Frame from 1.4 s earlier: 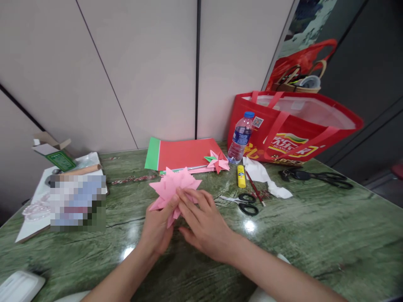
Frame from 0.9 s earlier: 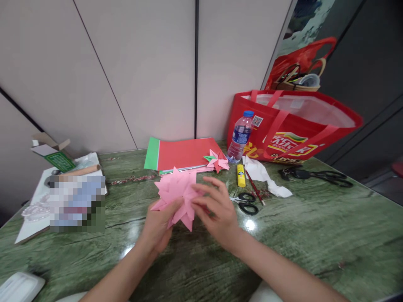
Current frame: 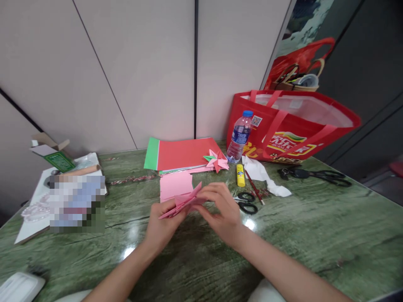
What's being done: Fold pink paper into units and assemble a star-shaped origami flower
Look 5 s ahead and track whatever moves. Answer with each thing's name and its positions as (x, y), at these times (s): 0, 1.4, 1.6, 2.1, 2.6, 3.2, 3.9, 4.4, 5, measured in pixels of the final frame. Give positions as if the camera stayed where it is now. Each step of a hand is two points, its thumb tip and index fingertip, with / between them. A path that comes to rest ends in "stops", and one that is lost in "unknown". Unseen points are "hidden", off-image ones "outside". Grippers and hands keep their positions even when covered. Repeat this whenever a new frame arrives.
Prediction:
pink origami star flower: (183, 201) (182, 202) (182, 202) (183, 202) (185, 204) (189, 206) (185, 200) (193, 198) (187, 202)
left hand: (190, 208)/(193, 212) (190, 210)/(188, 219) (191, 210)/(190, 217) (189, 208)/(189, 216) (191, 209)/(185, 225) (192, 210)/(182, 228) (188, 201)/(188, 198) (189, 204)/(193, 202) (191, 206)/(193, 202)
right hand: (200, 204)/(197, 197) (194, 206)/(188, 204) (194, 206)/(187, 204) (193, 203)/(188, 205) (193, 203)/(195, 206) (195, 204)/(204, 191) (191, 201)/(198, 185) (201, 193)/(206, 179) (194, 204)/(200, 189)

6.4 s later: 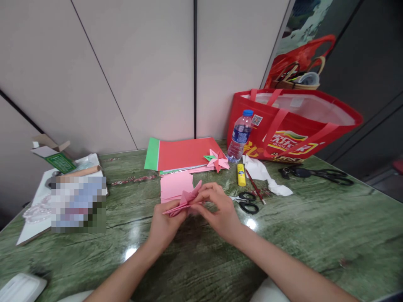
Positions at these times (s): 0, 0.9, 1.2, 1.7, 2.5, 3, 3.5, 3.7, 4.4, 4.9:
pink origami star flower: (185, 202) (187, 203) (188, 203) (188, 204) (189, 206) (187, 201) (193, 200) (189, 202) (186, 199) (187, 200)
left hand: (190, 209)/(190, 218) (190, 208)/(183, 221) (191, 208)/(185, 222) (192, 208)/(188, 224) (195, 211)/(194, 212) (191, 203)/(191, 198) (192, 203)/(195, 201) (193, 205)/(194, 198) (190, 204)/(186, 219) (188, 205)/(188, 216)
right hand: (194, 204)/(194, 205) (193, 203)/(191, 203) (193, 203)/(192, 204) (193, 202)/(197, 205) (199, 200)/(203, 187) (194, 202)/(199, 186) (200, 197)/(204, 182) (197, 201)/(203, 185) (201, 199)/(203, 190) (198, 204)/(197, 202)

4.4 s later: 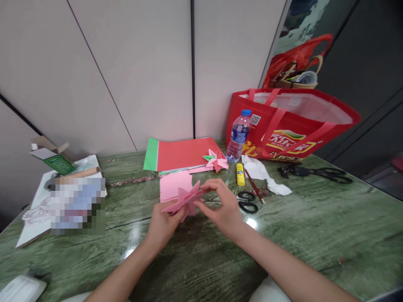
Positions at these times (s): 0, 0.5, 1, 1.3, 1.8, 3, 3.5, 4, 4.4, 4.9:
pink origami star flower: (185, 200) (185, 200) (185, 201) (185, 201) (186, 202) (189, 206) (192, 208) (185, 201) (185, 195) (193, 193)
left hand: (189, 204)/(185, 219) (187, 206)/(187, 217) (187, 207)/(188, 217) (186, 208)/(188, 217) (190, 206)/(186, 221) (194, 210)/(190, 226) (197, 212)/(191, 227) (190, 204)/(189, 201) (188, 202)/(190, 196) (185, 196)/(193, 199)
right hand: (200, 200)/(202, 190) (197, 205)/(195, 203) (194, 206)/(191, 204) (192, 210)/(191, 210) (193, 203)/(192, 203) (193, 203)/(199, 205) (197, 203)/(205, 198) (197, 199)/(201, 181) (196, 199)/(201, 182) (201, 192)/(201, 183)

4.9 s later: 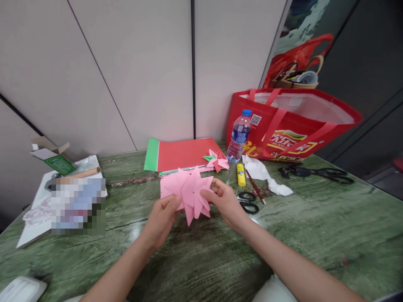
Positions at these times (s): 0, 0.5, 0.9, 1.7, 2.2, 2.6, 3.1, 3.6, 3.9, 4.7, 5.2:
pink origami star flower: (193, 194) (188, 200) (186, 200) (186, 201) (186, 203) (186, 203) (186, 204) (186, 203) (191, 205) (189, 205) (186, 194)
left hand: (185, 197)/(194, 199) (190, 206)/(189, 214) (189, 208)/(189, 220) (188, 210)/(193, 216) (189, 209)/(193, 218) (190, 210)/(190, 221) (190, 208)/(187, 222) (191, 209)/(187, 225) (194, 211)/(186, 228) (193, 209)/(187, 220) (189, 203)/(192, 197)
right hand: (202, 192)/(202, 183) (197, 201)/(201, 181) (201, 200)/(201, 196) (197, 207)/(198, 211) (198, 203)/(197, 204) (199, 202)/(192, 203) (196, 206)/(189, 205) (194, 203)/(192, 206) (194, 203)/(202, 197) (202, 199)/(203, 183) (197, 197)/(201, 184)

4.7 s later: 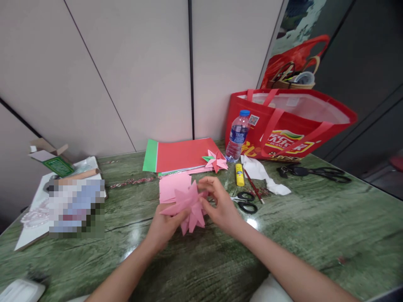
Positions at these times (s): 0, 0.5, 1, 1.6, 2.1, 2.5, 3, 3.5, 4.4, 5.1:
pink origami star flower: (187, 206) (185, 195) (187, 203) (184, 201) (183, 202) (183, 203) (183, 202) (185, 203) (184, 201) (189, 206)
left hand: (191, 209)/(186, 220) (187, 203)/(191, 197) (188, 206)/(192, 200) (190, 208)/(183, 221) (186, 210)/(191, 217) (185, 209)/(186, 218) (185, 210)/(186, 219) (188, 210)/(183, 222) (186, 209)/(182, 223) (193, 213)/(181, 230)
right hand: (201, 200)/(201, 183) (196, 198)/(200, 184) (197, 199)/(201, 185) (199, 201)/(197, 194) (197, 205)/(192, 207) (194, 208)/(189, 211) (193, 209)/(190, 210) (195, 203)/(192, 205) (192, 204)/(190, 205) (193, 205)/(201, 201)

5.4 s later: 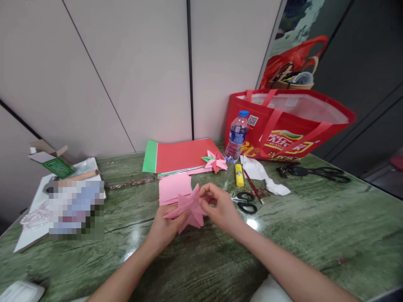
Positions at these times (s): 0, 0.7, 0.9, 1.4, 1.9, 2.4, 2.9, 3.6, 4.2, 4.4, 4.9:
pink origami star flower: (188, 206) (187, 198) (181, 199) (184, 203) (184, 203) (186, 203) (183, 202) (183, 204) (183, 202) (182, 202) (185, 205)
left hand: (192, 211)/(181, 226) (185, 201)/(188, 197) (186, 203)/(187, 199) (186, 210)/(184, 224) (185, 210)/(188, 218) (189, 210)/(184, 225) (190, 209)/(187, 221) (191, 209)/(187, 222) (186, 210)/(188, 222) (185, 210)/(187, 223) (191, 210)/(183, 229)
right hand: (199, 200)/(199, 196) (198, 196)/(202, 182) (198, 198)/(202, 177) (194, 208)/(190, 201) (192, 208)/(192, 209) (194, 202)/(194, 204) (192, 205)/(189, 204) (192, 206)/(189, 205) (192, 204)/(187, 205) (194, 204)/(188, 207) (192, 204)/(196, 206)

